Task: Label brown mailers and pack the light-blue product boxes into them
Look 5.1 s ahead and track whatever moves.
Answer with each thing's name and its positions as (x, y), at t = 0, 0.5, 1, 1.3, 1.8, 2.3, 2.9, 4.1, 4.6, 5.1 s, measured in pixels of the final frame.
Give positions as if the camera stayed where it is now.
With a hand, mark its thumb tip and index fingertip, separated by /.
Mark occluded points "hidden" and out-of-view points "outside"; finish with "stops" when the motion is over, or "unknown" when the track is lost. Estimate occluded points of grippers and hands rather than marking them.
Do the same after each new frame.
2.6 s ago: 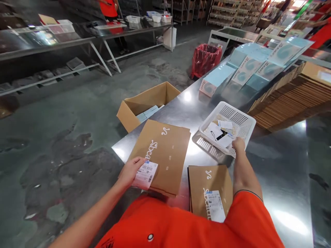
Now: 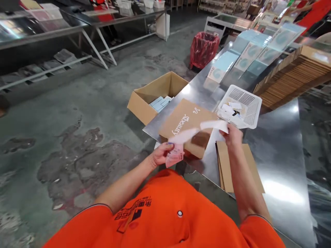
strip of shipping labels: (177, 150) (170, 149) (153, 145) (155, 134) (176, 149) (198, 165) (193, 145) (158, 150) (174, 138) (194, 151)
flat brown mailer: (188, 126) (188, 126) (188, 126) (188, 126) hidden hidden (231, 152) (231, 152) (231, 152) hidden
flat brown mailer: hidden hidden hidden hidden (173, 125) (173, 125) (173, 125) (173, 125) (192, 133) (230, 155)
white shipping label: hidden (186, 148) (185, 128) (184, 128) hidden hidden (226, 151) (226, 151) (226, 151) hidden
white shipping label: hidden hidden hidden hidden hidden hidden hidden (187, 125) (189, 136) (229, 157)
left hand: (177, 146)/(182, 146) (166, 146)/(181, 143) (152, 146)/(162, 140) (159, 138)/(161, 138) unknown

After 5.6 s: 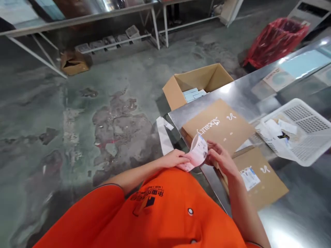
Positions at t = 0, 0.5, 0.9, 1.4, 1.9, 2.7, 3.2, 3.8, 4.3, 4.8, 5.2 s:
strip of shipping labels: (195, 154) (190, 149) (194, 145) (174, 139) (195, 140) (197, 140) (203, 161) (193, 150) (193, 148) (175, 139) (191, 129)
flat brown mailer: (218, 130) (218, 130) (218, 130) (218, 130) (213, 130) (241, 155) (257, 181) stops
white shipping label: hidden hidden hidden (212, 130) (209, 132) (236, 151) (251, 176) stops
left hand: (191, 162)/(191, 163) (188, 152)/(190, 133) (200, 143)/(194, 145) (175, 146)/(176, 146) (195, 147)/(194, 147) (198, 149)/(195, 147) (199, 170)/(193, 172) (194, 149)/(193, 132) (198, 146)/(191, 146) (177, 147)/(176, 149) (188, 136)/(190, 136)
right hand: (209, 149)/(207, 144) (208, 140)/(205, 144) (201, 145)/(200, 147) (220, 124)/(225, 118) (228, 147)/(237, 148) (258, 178)/(254, 174) (236, 166)/(241, 152) (203, 148)/(200, 154) (199, 149)/(197, 150) (216, 126)/(222, 118) (201, 140)/(205, 130)

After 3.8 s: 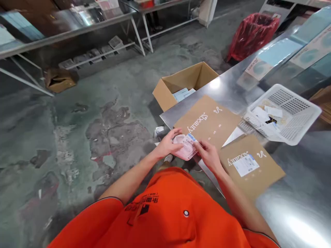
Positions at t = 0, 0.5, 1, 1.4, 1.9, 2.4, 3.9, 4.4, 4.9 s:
strip of shipping labels: (185, 147) (185, 145) (168, 140) (182, 127) (189, 135) (183, 133) (169, 152) (183, 134) (192, 152)
flat brown mailer: (207, 125) (207, 125) (207, 125) (207, 125) (252, 148) (263, 163) (252, 164) (252, 164) hidden
flat brown mailer: hidden hidden hidden hidden (207, 126) (207, 126) (207, 126) (207, 126) (249, 167)
white shipping label: hidden hidden (201, 124) (206, 124) (248, 146) (256, 161) (246, 158) (246, 158) hidden
white shipping label: hidden hidden hidden hidden hidden hidden (206, 122) (201, 132) (242, 170)
left hand: (185, 146)/(183, 130) (189, 142)/(183, 144) (170, 146)/(171, 149) (180, 134)/(182, 134) (184, 141)/(187, 140) (181, 135)/(184, 132) (169, 158)/(171, 159) (179, 140)/(180, 139) (192, 158)/(189, 159)
right hand: (193, 143)/(193, 149) (190, 144)/(190, 146) (206, 120)/(211, 112) (193, 136)/(196, 126) (226, 145)/(241, 140) (234, 179)/(238, 168) (209, 121)/(216, 111) (205, 138)/(214, 131) (260, 177)/(277, 181)

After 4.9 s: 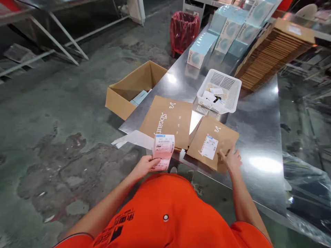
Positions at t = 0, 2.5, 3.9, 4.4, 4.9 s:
strip of shipping labels: (162, 152) (161, 153) (132, 161) (142, 144) (134, 156)
flat brown mailer: (167, 122) (214, 142) (209, 139) (209, 139) hidden
flat brown mailer: hidden (166, 121) (166, 121) (168, 122) (216, 143)
white shipping label: hidden (212, 144) (205, 141) (205, 141) hidden
white shipping label: hidden hidden (167, 126) (170, 126) (217, 148)
left hand: (163, 158)/(162, 160) (160, 158)/(163, 158) (136, 160)/(137, 162) (145, 148)/(145, 151) (128, 160)/(135, 163)
right hand: (221, 147)/(233, 144) (224, 150)/(229, 148) (164, 123)/(164, 115) (177, 133)/(181, 126) (233, 153)/(236, 150)

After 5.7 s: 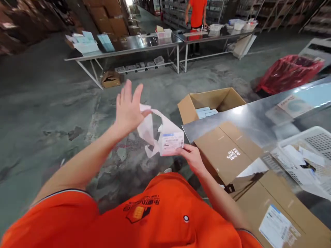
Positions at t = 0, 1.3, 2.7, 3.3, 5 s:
strip of shipping labels: (168, 141) (198, 157) (192, 163) (206, 147) hidden
flat brown mailer: (228, 150) (228, 150) (228, 150) (227, 147) (279, 212)
white shipping label: hidden hidden (218, 147) (225, 148) (274, 210)
left hand: (156, 112)/(145, 94) (201, 155)/(209, 150) (185, 167)/(182, 171) (200, 151)/(200, 152) unknown
right hand: (177, 150)/(175, 149) (202, 156)/(202, 159) (219, 142)/(226, 138) (239, 173)/(242, 172) (229, 148)/(234, 141)

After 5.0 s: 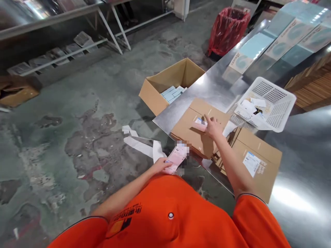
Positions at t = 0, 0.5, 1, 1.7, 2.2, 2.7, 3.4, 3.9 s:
strip of shipping labels: hidden (178, 131) (190, 153) (185, 150) (182, 150) (170, 135) (191, 143) (190, 158)
flat brown mailer: (200, 127) (200, 127) (250, 153) (253, 161) (253, 161) (253, 161) hidden hidden
flat brown mailer: hidden hidden (201, 126) (201, 126) (201, 126) (201, 126) (247, 148) (263, 167)
white shipping label: (200, 124) (199, 126) (248, 156) (248, 162) (248, 162) (248, 162) hidden hidden
white shipping label: hidden hidden hidden hidden (196, 130) (200, 126) (245, 150) (259, 168)
right hand: (204, 126)/(206, 117) (192, 130)/(197, 122) (266, 175)/(267, 173) (191, 148)/(191, 152) (201, 125)/(204, 121) (184, 131)/(190, 121) (263, 169)/(263, 165) (199, 151)/(196, 143)

